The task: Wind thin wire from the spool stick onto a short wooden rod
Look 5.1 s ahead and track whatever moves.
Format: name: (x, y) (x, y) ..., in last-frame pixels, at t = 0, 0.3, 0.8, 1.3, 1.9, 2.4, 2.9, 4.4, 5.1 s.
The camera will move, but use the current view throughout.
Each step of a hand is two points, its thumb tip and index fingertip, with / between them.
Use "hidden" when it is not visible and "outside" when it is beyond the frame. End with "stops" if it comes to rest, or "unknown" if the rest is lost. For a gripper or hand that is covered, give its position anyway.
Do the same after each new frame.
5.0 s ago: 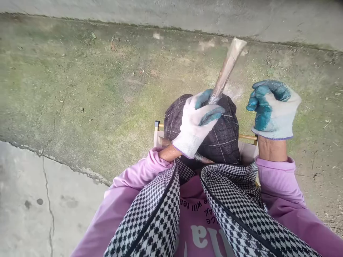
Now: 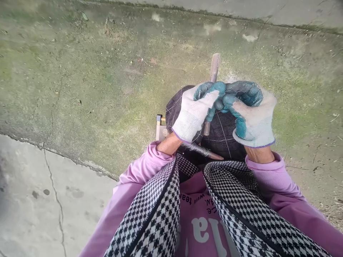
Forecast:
left hand: (229, 78)/(218, 95) (232, 81)/(218, 99) (229, 77)/(215, 94) (234, 78)/(216, 93) (237, 96)/(222, 104) (242, 99)/(223, 105) (225, 99)/(221, 102) (204, 108)/(220, 100) (205, 114)/(217, 109)
right hand: (221, 96)/(224, 94) (228, 91)/(225, 92) (221, 98)/(220, 93) (217, 106)/(218, 102) (219, 106)/(224, 103) (223, 106)/(223, 97) (218, 111)/(221, 97) (221, 109)/(228, 109) (214, 113)/(232, 115)

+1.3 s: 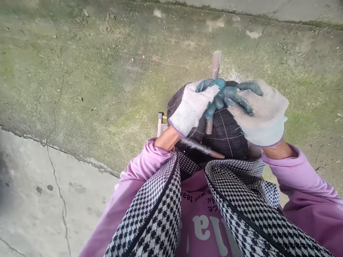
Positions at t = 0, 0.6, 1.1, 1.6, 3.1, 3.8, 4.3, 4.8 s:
thin wire strand: hidden hidden (232, 102) (227, 101) (227, 100) (226, 105) (224, 104) (221, 106)
left hand: (237, 75)/(219, 91) (240, 94)/(224, 101) (245, 96)/(226, 103) (228, 97)/(223, 99) (206, 106)/(222, 98) (207, 112)/(219, 107) (216, 105)/(221, 104) (220, 97)/(219, 100)
right hand: (219, 104)/(220, 99) (221, 104)/(227, 101) (225, 104)/(225, 95) (221, 109)/(224, 95) (223, 107)/(231, 106) (216, 111)/(234, 113) (224, 104)/(226, 99) (217, 108)/(216, 94)

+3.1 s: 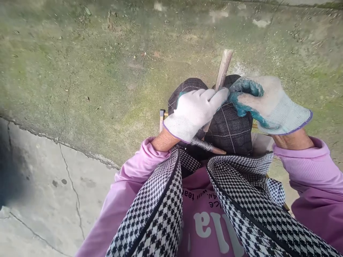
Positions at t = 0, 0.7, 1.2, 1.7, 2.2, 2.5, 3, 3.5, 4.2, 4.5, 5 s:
thin wire strand: (229, 96) (229, 100) (226, 100) (224, 102) (224, 97) (224, 98) (226, 97) (227, 100) (220, 101) (221, 101) (226, 95)
left hand: (208, 102)/(225, 94) (209, 109)/(222, 103) (218, 101)/(223, 100) (222, 93)/(221, 96) (223, 88)/(218, 97) (218, 97)/(220, 99) (211, 105)/(221, 97) (216, 103)/(221, 99) (216, 104)/(215, 103) (215, 102)/(219, 105) (217, 101)/(219, 97)
right hand: (225, 103)/(234, 102) (218, 107)/(237, 109) (227, 100)/(228, 94) (220, 104)/(218, 90) (222, 105)/(219, 93) (222, 100)/(226, 100) (217, 98)/(235, 103) (220, 92)/(237, 106) (219, 104)/(220, 95) (217, 96)/(225, 104) (233, 93)/(236, 86)

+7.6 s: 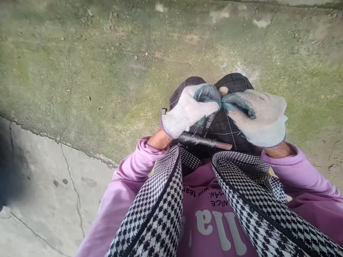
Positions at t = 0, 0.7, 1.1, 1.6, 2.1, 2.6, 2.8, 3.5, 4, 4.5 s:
thin wire strand: (222, 104) (223, 104) (225, 107) (223, 106) (220, 107) (224, 104) (224, 104) (228, 110) (229, 99) (227, 101)
left hand: (219, 106)/(213, 108) (222, 103)/(211, 105) (224, 114)/(220, 112) (227, 112)/(214, 113) (217, 109)/(208, 114) (239, 101)/(212, 110) (232, 107)/(214, 111) (223, 112)/(218, 109) (219, 106)/(213, 108) (216, 111)/(220, 108)
right hand: (225, 108)/(219, 105) (224, 108)/(218, 97) (227, 107)/(220, 103) (224, 109)/(219, 104) (220, 114)/(216, 108) (224, 111)/(218, 105) (225, 109)/(219, 106) (228, 114)/(228, 111) (234, 99)/(237, 96) (225, 106)/(229, 100)

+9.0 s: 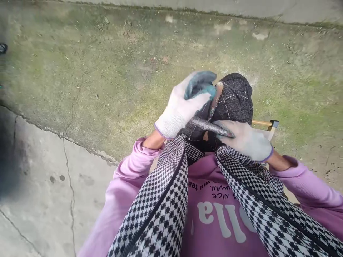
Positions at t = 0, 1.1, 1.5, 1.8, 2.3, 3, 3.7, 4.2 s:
short wooden rod: (213, 109) (216, 102) (185, 64) (171, 11) outside (203, 13) stops
spool stick wound with silver wire: (208, 126) (266, 55) (306, 5) outside outside outside outside outside
left hand: (214, 92)/(213, 84) (220, 97)/(217, 90) (192, 35)/(187, 47) outside/(176, 9) (162, 14)/(158, 10) (191, 11)/outside outside outside

